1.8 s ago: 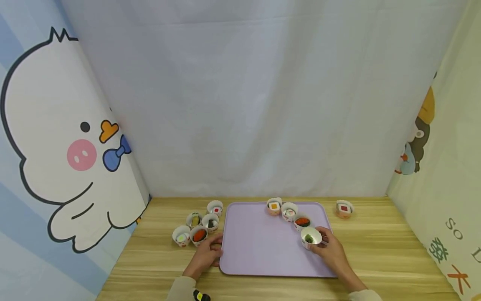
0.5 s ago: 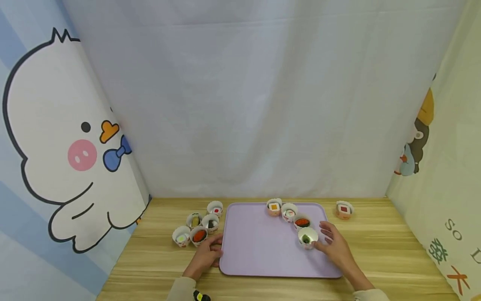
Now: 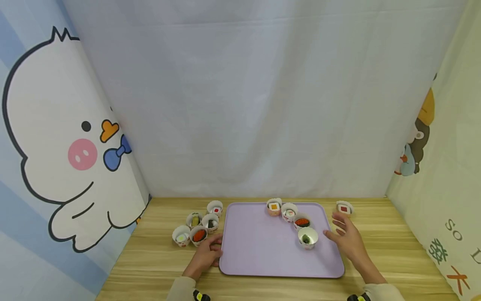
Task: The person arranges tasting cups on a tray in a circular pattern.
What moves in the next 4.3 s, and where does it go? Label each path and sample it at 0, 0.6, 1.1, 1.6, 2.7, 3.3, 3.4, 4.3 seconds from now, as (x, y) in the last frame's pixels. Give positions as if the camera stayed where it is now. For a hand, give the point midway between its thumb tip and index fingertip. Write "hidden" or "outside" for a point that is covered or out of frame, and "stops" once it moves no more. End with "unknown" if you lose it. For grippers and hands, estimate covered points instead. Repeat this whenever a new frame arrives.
peach cup with red-square sushi roll: (344, 209) (344, 209) (344, 209) (344, 209) (344, 209) (345, 210) (346, 210) (344, 225)
right hand: (321, 217) (333, 206) (338, 203) (338, 203) (334, 205) (334, 206) (335, 206) (335, 219)

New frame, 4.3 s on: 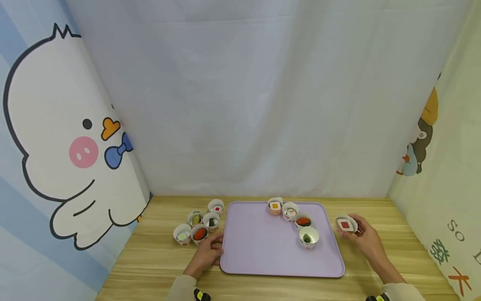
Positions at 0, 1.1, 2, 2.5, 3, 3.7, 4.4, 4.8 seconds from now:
peach cup with red-square sushi roll: (346, 225) (324, 250) (310, 259) (308, 257) stops
right hand: (336, 219) (313, 242) (301, 251) (300, 251) (301, 250) (310, 249) (325, 235) (329, 231)

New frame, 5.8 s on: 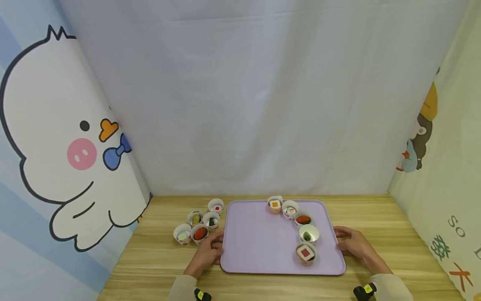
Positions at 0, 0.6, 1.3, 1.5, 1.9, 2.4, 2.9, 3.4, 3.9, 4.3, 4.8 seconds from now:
left hand: (223, 236) (223, 236) (211, 231) (203, 229) (187, 224) (177, 224) (179, 226) (182, 227) (183, 227) (182, 227) (181, 222)

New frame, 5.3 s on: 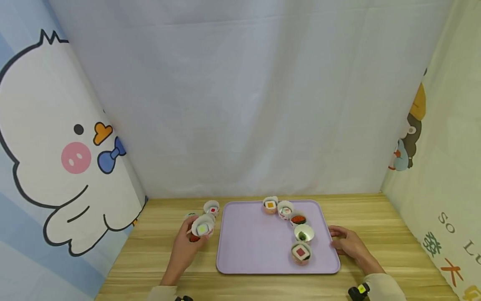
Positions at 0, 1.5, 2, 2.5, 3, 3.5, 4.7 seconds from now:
white cup with light green sushi roll: (203, 227) (267, 249) (276, 255) (281, 258) stops
left hand: (203, 221) (265, 242) (273, 247) (277, 250) (278, 251) (267, 243) (219, 222)

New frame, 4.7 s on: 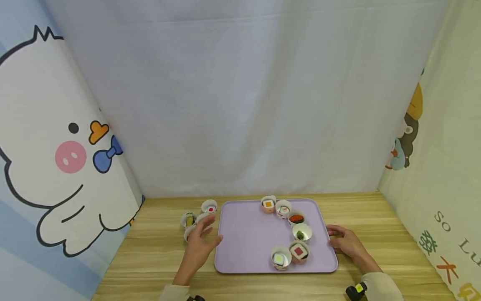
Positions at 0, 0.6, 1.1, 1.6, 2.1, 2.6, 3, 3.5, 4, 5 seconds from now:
white cup with red roe sushi: (193, 236) (193, 236) (193, 236) (193, 235) (193, 235) (193, 237) (199, 235) (213, 234) (229, 238) (254, 250)
left hand: (217, 221) (197, 223) (189, 226) (191, 228) (195, 229) (195, 230) (202, 229) (215, 228) (230, 232) (253, 245)

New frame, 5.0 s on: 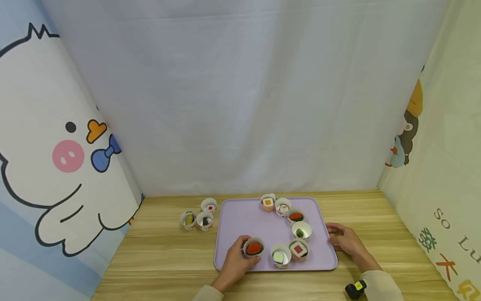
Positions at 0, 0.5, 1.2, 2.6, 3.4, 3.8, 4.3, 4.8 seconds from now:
left hand: (253, 243) (256, 244) (257, 245) (225, 220) (195, 210) (188, 209) (186, 210) (186, 213)

